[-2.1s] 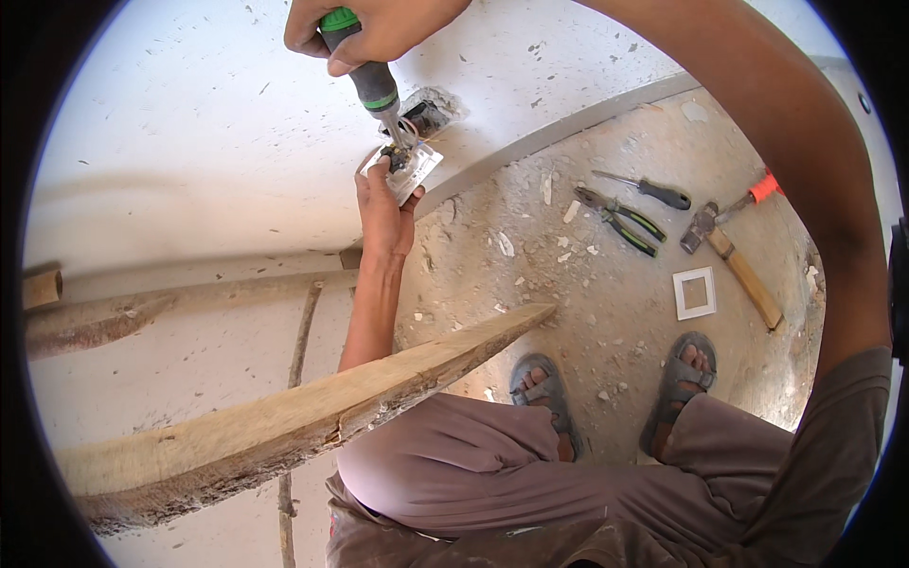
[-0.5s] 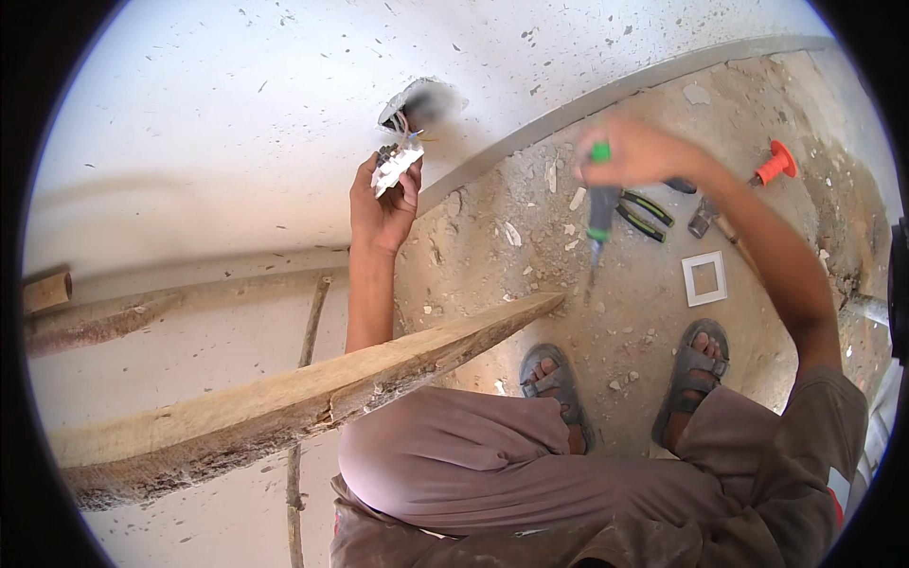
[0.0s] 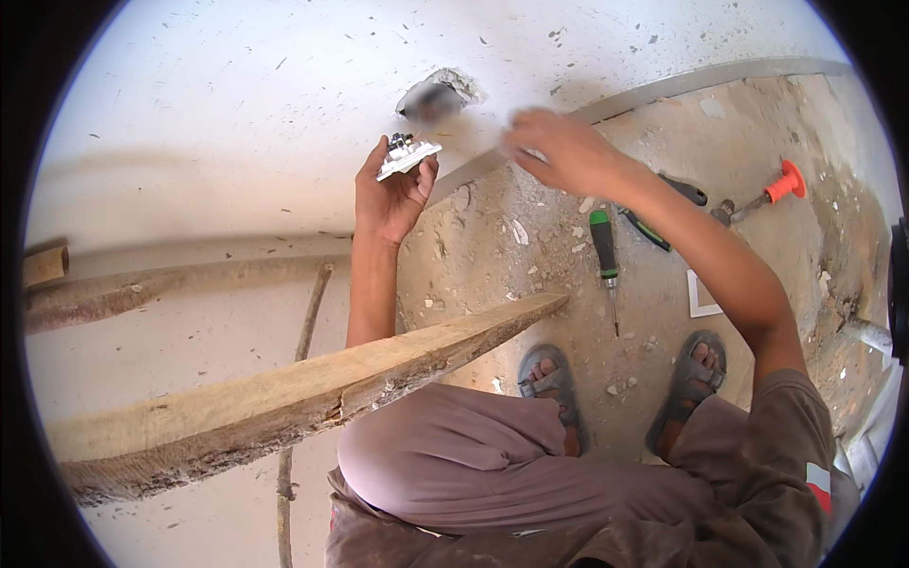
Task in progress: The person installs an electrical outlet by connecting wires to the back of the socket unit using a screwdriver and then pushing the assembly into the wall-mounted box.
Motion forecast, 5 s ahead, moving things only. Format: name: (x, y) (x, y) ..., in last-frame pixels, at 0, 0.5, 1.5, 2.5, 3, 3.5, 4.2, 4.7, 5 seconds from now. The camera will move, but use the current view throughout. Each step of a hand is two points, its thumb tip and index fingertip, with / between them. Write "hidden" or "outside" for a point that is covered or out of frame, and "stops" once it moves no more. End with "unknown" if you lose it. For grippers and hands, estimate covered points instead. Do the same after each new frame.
green and black screwdriver: (606, 263) (606, 263) (606, 263) (606, 263) (606, 263) (602, 253) (592, 234) (583, 107) (660, 224)
left hand: (381, 140)/(411, 137) (381, 142)/(413, 133) (369, 149)/(400, 138) (350, 159)/(410, 143) (359, 161)/(425, 151) (355, 161)/(422, 151) (410, 165)/(406, 145) (395, 163)/(413, 147) (379, 165)/(414, 150)
right hand: (516, 162)/(514, 152) (427, 128)/(429, 126) (416, 132)/(421, 129) (438, 111)/(434, 117) (479, 198)/(472, 192) (491, 209)/(484, 189) (584, 216)/(581, 181) (606, 13)/outside (693, 90)/(660, 27)

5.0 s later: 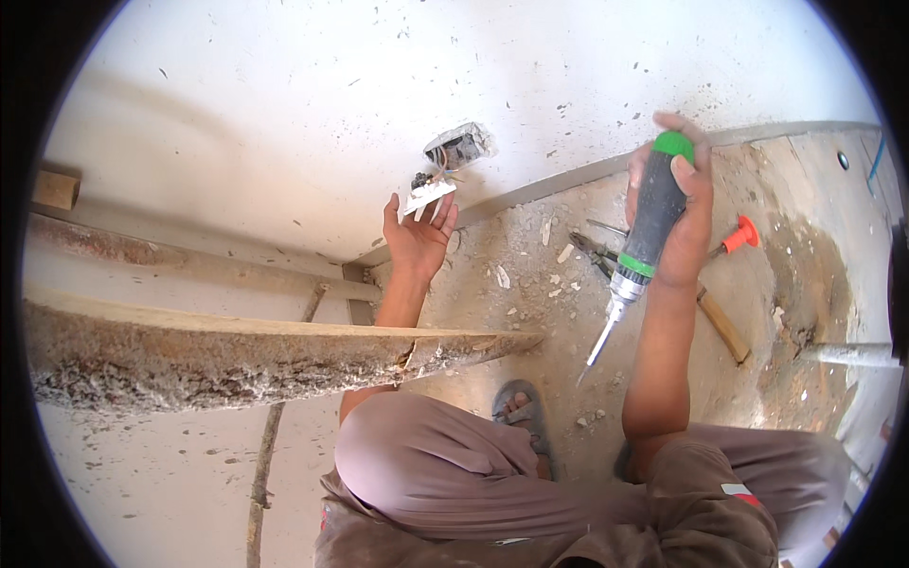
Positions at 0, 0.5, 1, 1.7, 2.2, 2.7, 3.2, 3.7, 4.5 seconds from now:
green and black screwdriver: (643, 241) (525, 143) (436, 99) (428, 104) (431, 108) (429, 111) (437, 110) (445, 115) (448, 114)
left hand: (400, 193)/(429, 187) (407, 173)/(437, 173) (408, 180)/(426, 179) (423, 186)/(433, 177) (424, 188)/(434, 179) (420, 186)/(436, 179) stops
right hand: (669, 159)/(653, 116) (511, 97)/(515, 60) (416, 52)/(422, 23) (394, 51)/(408, 34) (391, 61)/(403, 42) (413, 92)/(404, 73) (427, 90)/(419, 74) (447, 102)/(427, 90) (447, 98)/(425, 88)

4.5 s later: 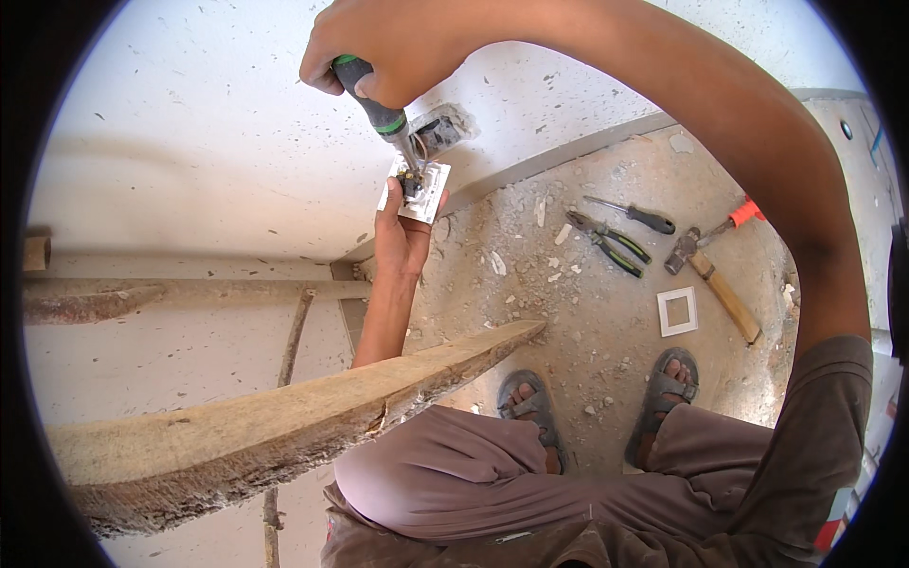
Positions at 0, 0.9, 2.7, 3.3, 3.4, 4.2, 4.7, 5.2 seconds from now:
white electrical socket unit: (415, 187) (415, 188) (426, 187) (437, 179) (457, 175) (476, 156) (483, 154) (474, 168)
green and black screwdriver: (386, 116) (392, 130) (423, 121) (600, 307) (610, 302) stops
left hand: (387, 181)/(406, 171) (390, 180)/(406, 169) (398, 172)/(421, 165) (421, 185)/(430, 169) (433, 185)/(438, 169) (427, 167)/(428, 154) (416, 156)/(421, 159) (423, 155)/(429, 148)
right hand: (401, 88)/(374, 80) (400, 104)/(378, 102) (485, 106)/(463, 93) (605, 276)/(593, 260) (541, 219)/(539, 197) (488, 152)/(479, 139) (496, 146)/(481, 133) (490, 165)/(472, 143)

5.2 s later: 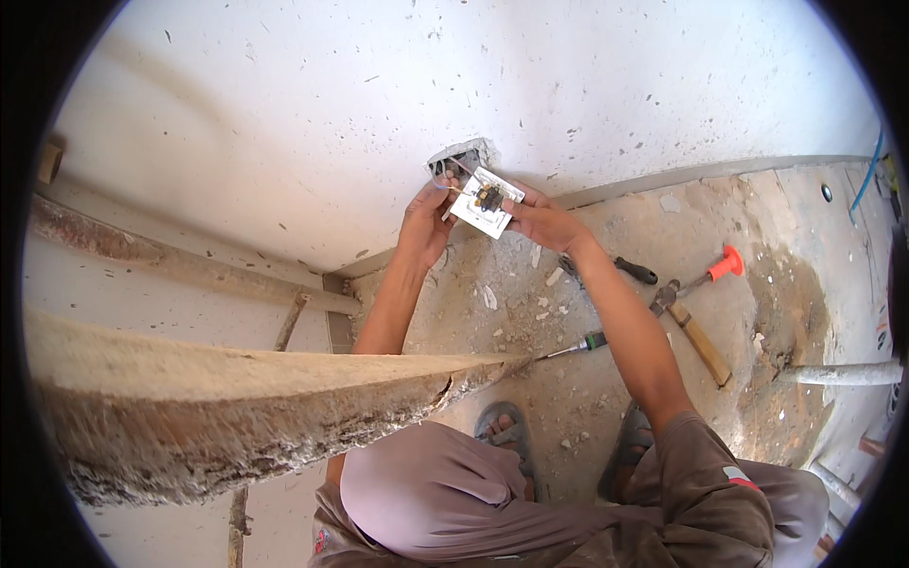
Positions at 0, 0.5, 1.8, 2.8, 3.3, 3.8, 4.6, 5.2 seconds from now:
white electrical socket unit: (487, 202) (476, 209) (474, 207) (477, 208) (479, 196) (482, 193) (481, 185) (465, 201)
right hand: (504, 201)/(488, 179) (492, 211)/(478, 186) (508, 197)/(487, 191) (504, 184)/(481, 191) (509, 179)/(504, 193) (513, 178)/(502, 189) (509, 174)/(504, 180) (493, 189)/(478, 198)

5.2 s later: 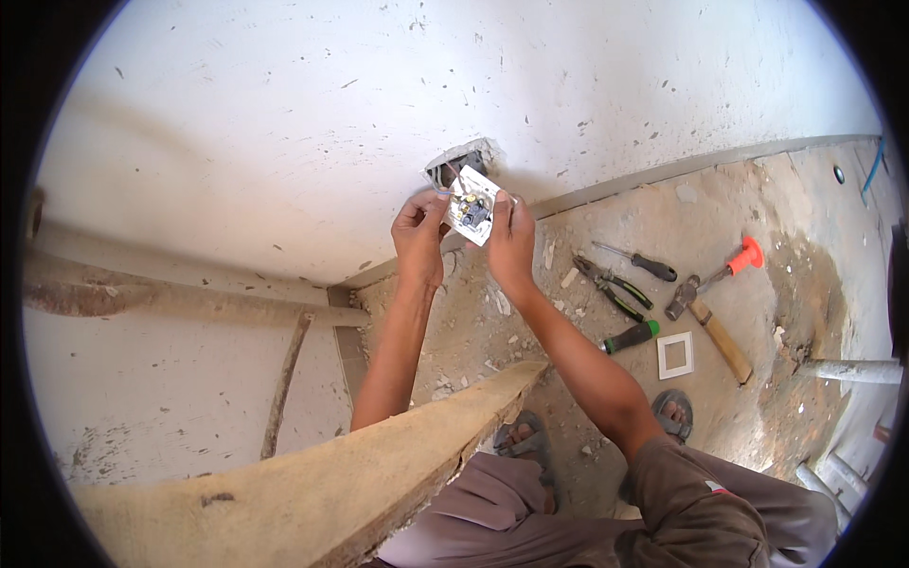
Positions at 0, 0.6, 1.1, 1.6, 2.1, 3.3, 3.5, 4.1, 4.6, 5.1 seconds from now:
white electrical socket unit: (473, 206) (488, 193) (491, 192) (457, 211) (477, 204) (476, 208) (472, 209) (464, 209) (470, 203) (456, 206)
left hand: (443, 193)/(447, 193) (455, 184)/(461, 181) (461, 184)/(466, 182) (439, 193)/(467, 195) (453, 189)/(478, 181) (444, 190)/(469, 178) (440, 195)/(464, 183) (441, 187)/(462, 185) (447, 185)/(463, 181) (441, 189)/(456, 183)
right hand: (502, 191)/(487, 201) (504, 169)/(492, 177) (509, 168)/(492, 179) (484, 199)/(470, 208) (487, 172)/(490, 170) (450, 184)/(453, 182) (453, 184)/(457, 179) (463, 190)/(457, 184) (578, 295)/(574, 280) (628, 349)/(621, 332)

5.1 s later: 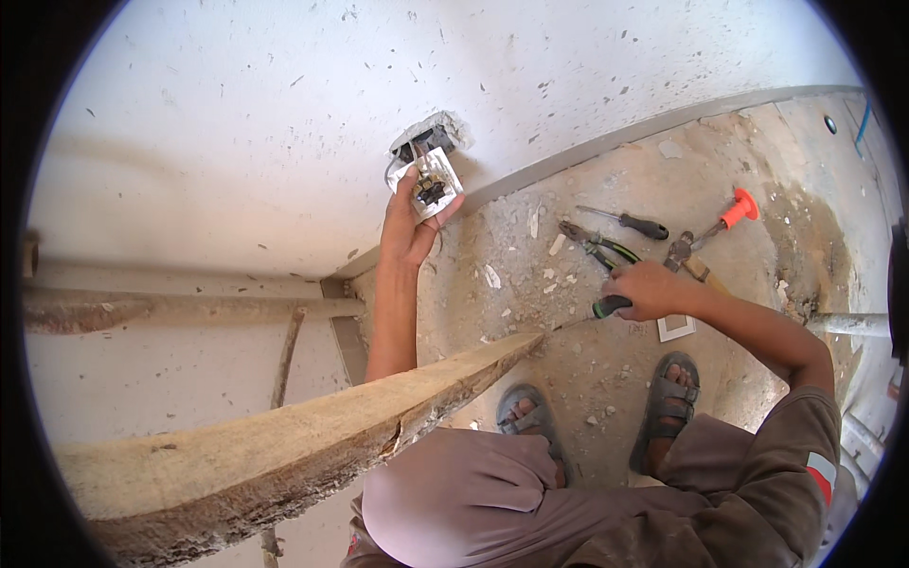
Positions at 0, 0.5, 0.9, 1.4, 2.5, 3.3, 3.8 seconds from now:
green and black screwdriver: (608, 307) (591, 169) (542, 203) (551, 199) (551, 200) (545, 219) (553, 227)
right hand: (624, 313)/(616, 296) (622, 192)/(619, 152) (567, 220)/(562, 187) (556, 206)/(580, 176) (550, 192)/(544, 122) (546, 196)/(537, 144) (544, 193)/(538, 116)

